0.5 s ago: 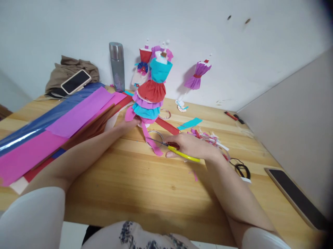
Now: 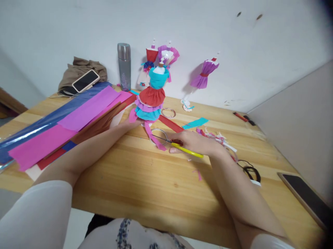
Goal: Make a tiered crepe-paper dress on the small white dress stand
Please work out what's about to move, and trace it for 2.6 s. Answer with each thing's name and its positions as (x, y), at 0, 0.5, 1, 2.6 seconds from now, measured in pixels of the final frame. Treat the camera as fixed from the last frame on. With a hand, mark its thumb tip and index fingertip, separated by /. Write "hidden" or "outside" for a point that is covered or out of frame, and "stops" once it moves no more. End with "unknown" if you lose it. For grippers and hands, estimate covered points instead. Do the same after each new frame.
yellow-handled scissors: (177, 146) (179, 144) (179, 144) (170, 138)
right hand: (166, 152)/(168, 147) (168, 150)/(175, 147) (167, 150)/(176, 148) (160, 143)/(166, 144)

